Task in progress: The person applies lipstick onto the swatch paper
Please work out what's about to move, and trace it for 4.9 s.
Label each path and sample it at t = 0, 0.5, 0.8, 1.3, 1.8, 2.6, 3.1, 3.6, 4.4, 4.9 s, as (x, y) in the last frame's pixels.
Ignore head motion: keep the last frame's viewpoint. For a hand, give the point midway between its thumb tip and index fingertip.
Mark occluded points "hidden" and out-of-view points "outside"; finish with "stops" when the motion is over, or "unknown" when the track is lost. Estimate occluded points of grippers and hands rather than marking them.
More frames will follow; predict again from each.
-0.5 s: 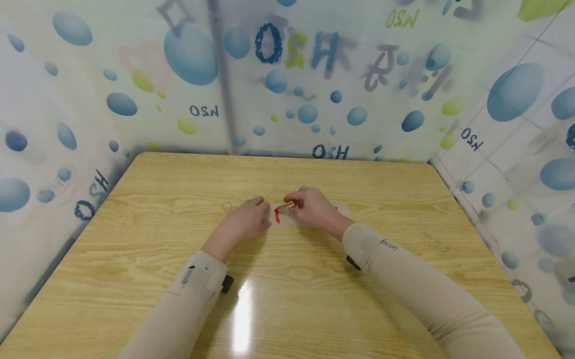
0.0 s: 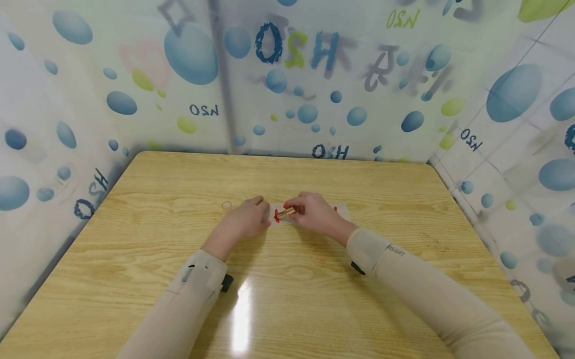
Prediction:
red lipstick in a metallic tube: (288, 212) (289, 215) (292, 213) (298, 197) (303, 190) (293, 208) stops
right hand: (282, 212) (284, 217) (285, 213) (294, 197) (300, 193) (294, 211) stops

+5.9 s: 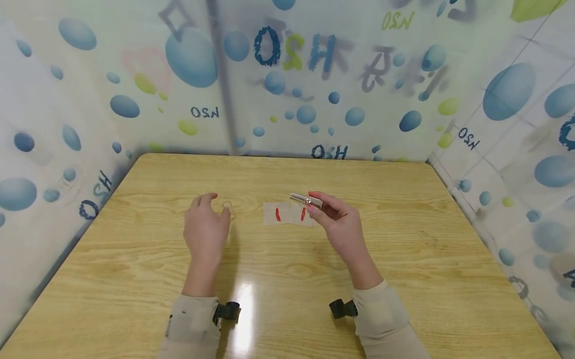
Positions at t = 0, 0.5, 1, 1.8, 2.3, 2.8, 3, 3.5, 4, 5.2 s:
red lipstick in a metallic tube: (306, 199) (304, 202) (302, 202) (303, 202) (304, 202) (300, 207) (303, 207) (304, 202) (335, 206) (367, 205)
clear plastic lipstick cap: (228, 209) (228, 209) (226, 208) (249, 194) (269, 198) (286, 206) (291, 207) (294, 200) (334, 197) hidden
left hand: (217, 203) (224, 206) (222, 206) (237, 187) (257, 193) (276, 202) (281, 204) (286, 196) (334, 189) (364, 198)
right hand: (304, 202) (301, 203) (301, 204) (302, 204) (302, 205) (298, 206) (298, 207) (303, 199) (330, 207) (356, 208)

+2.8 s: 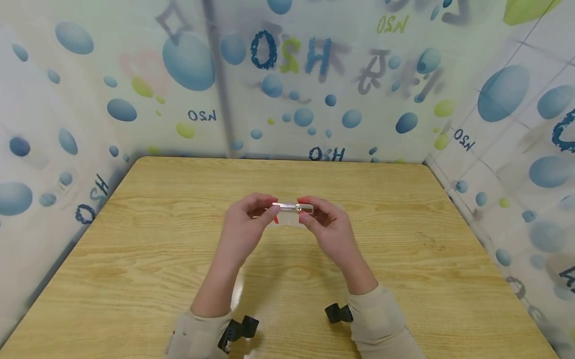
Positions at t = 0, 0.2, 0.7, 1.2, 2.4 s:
red lipstick in a metallic tube: (297, 208) (300, 209) (301, 204) (332, 207) (364, 206)
clear plastic lipstick cap: (283, 207) (288, 209) (291, 202) (332, 198) hidden
left hand: (273, 204) (278, 206) (283, 198) (331, 191) (361, 199)
right hand: (295, 208) (295, 209) (301, 201) (327, 208) (354, 209)

